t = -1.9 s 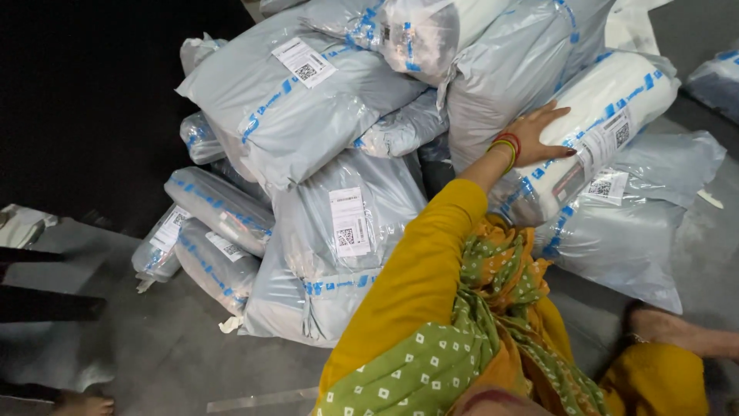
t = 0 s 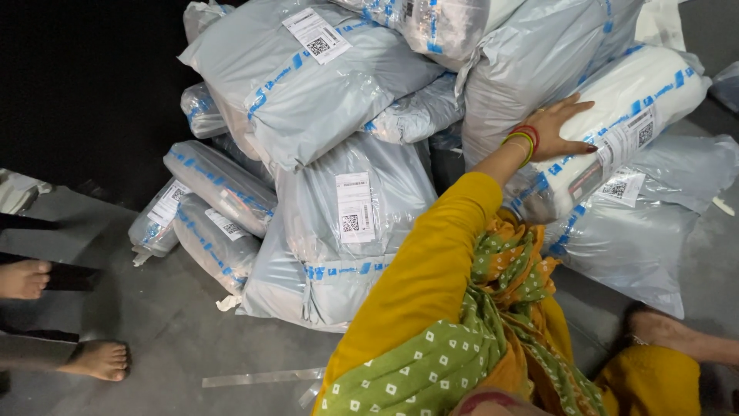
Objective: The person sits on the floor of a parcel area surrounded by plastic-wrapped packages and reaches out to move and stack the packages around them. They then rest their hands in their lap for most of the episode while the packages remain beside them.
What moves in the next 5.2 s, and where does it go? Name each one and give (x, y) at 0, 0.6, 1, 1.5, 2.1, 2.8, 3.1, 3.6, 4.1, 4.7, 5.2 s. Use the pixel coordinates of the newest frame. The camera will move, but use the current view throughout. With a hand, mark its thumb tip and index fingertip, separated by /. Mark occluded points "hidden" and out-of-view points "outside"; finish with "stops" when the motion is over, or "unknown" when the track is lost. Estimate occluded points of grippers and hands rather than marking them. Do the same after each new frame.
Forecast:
white cylindrical parcel with blue tape: (612, 132) (619, 139) (600, 139) (607, 145) (599, 148) (598, 143) (600, 149) (598, 152) stops
left hand: (593, 152)/(594, 103) (598, 153)/(599, 105) (606, 159)/(607, 87) (611, 161)/(614, 92) (599, 157)/(604, 93) (595, 155)/(601, 90) (596, 156)/(601, 95) stops

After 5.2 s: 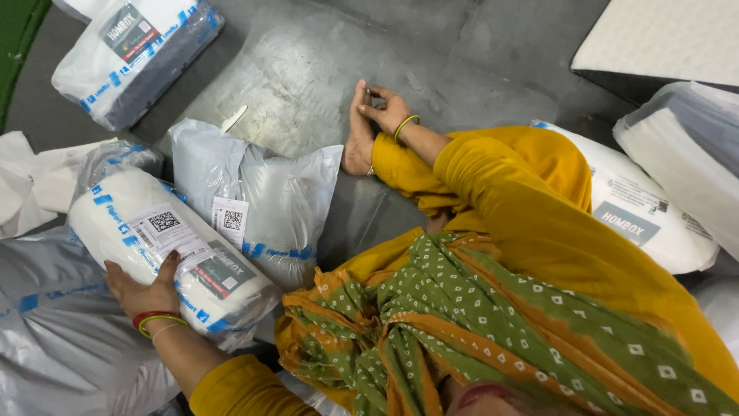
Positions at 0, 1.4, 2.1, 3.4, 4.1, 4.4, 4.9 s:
right hand: (360, 107)/(369, 85) (361, 106)/(370, 86) (367, 99)/(371, 82) (380, 87)/(381, 88) (359, 178)/(361, 165) (360, 215)/(352, 206) (348, 203)/(343, 185)

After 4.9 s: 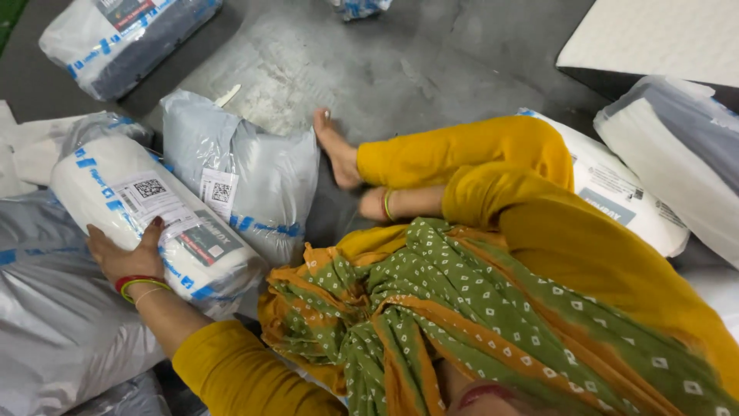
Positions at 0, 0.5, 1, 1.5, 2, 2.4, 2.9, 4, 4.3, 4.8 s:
white cylindrical parcel with blue tape: (157, 220) (154, 224) (149, 229) (148, 233) (145, 232) (148, 230) (146, 235) (149, 239) (147, 239) (131, 229)
left hand: (160, 227)/(85, 228) (159, 230)/(83, 231) (153, 236)/(76, 239) (151, 242)/(77, 243) (147, 239)/(75, 242) (152, 238)/(78, 240) (152, 244)/(78, 246) (149, 245)/(75, 248) (149, 245)/(76, 248) (143, 236)/(63, 238)
right hand: (345, 185)/(340, 168) (329, 162)/(313, 125) (324, 197)/(315, 185) (318, 200)/(308, 185) (296, 174)/(306, 170) (301, 176)/(307, 178) (310, 213)/(297, 185) (332, 203)/(320, 165) (332, 204)/(320, 165) (325, 206)/(313, 177)

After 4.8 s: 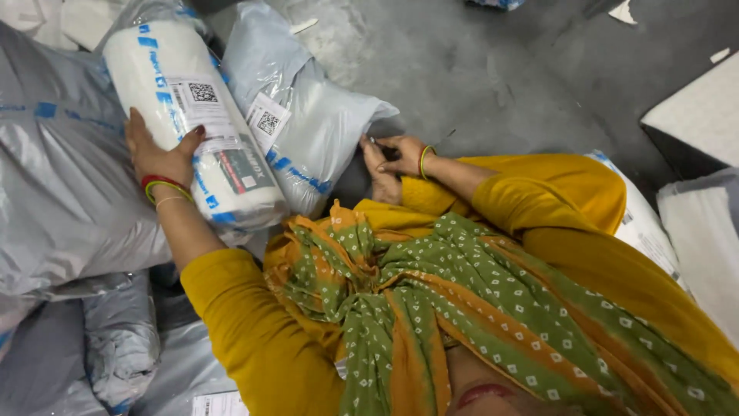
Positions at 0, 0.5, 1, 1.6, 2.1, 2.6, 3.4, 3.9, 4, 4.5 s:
left hand: (204, 137)/(129, 110) (202, 131)/(125, 104) (199, 129)/(121, 105) (202, 123)/(124, 95) (202, 124)/(125, 96) (202, 123)/(126, 97) (200, 128)/(127, 103) stops
right hand: (379, 172)/(376, 138) (381, 174)/(381, 157) (388, 191)/(389, 174) (379, 191)/(382, 156) (375, 190)/(377, 146) (384, 191)/(386, 172) stops

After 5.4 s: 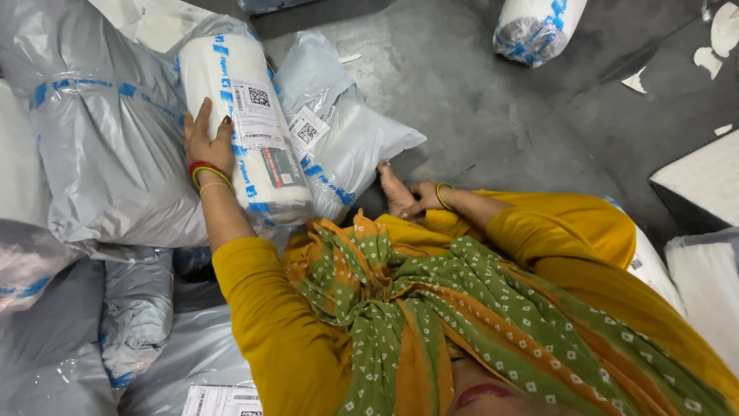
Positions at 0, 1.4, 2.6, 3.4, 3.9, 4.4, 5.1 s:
white cylindrical parcel with blue tape: (245, 127) (246, 127) (245, 127) (243, 126) (228, 134) (216, 159) (216, 159)
left hand: (228, 122)/(207, 100) (244, 128)/(206, 103) (242, 128)/(205, 102) (242, 128)/(205, 102) (221, 137)/(185, 119) outside outside
right hand: (405, 218)/(409, 196) (406, 219)/(409, 196) (405, 219)/(410, 198) (406, 219)/(408, 198) (406, 204)/(400, 195) (387, 195)/(386, 186) (392, 197)/(391, 182)

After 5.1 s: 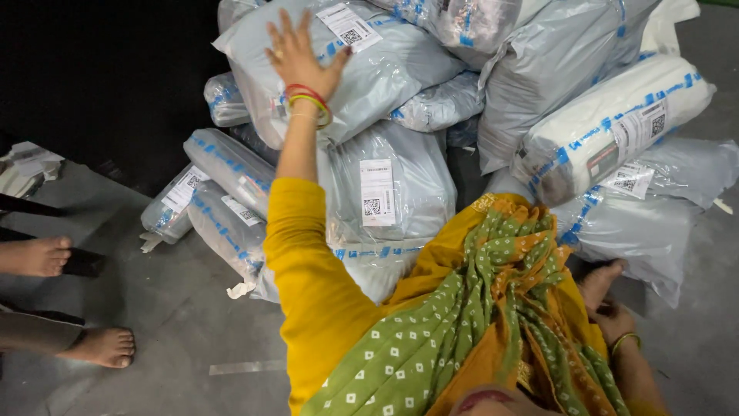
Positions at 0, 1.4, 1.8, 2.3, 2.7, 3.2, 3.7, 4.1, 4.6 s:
left hand: (349, 48)/(301, 9) (397, 109)/(360, 68) (389, 114)/(352, 77) stops
right hand: (585, 307)/(599, 301) (572, 309)/(592, 305) (569, 314)/(588, 311) (563, 316)/(582, 314) (564, 315)/(581, 312) (562, 315)/(584, 312) stops

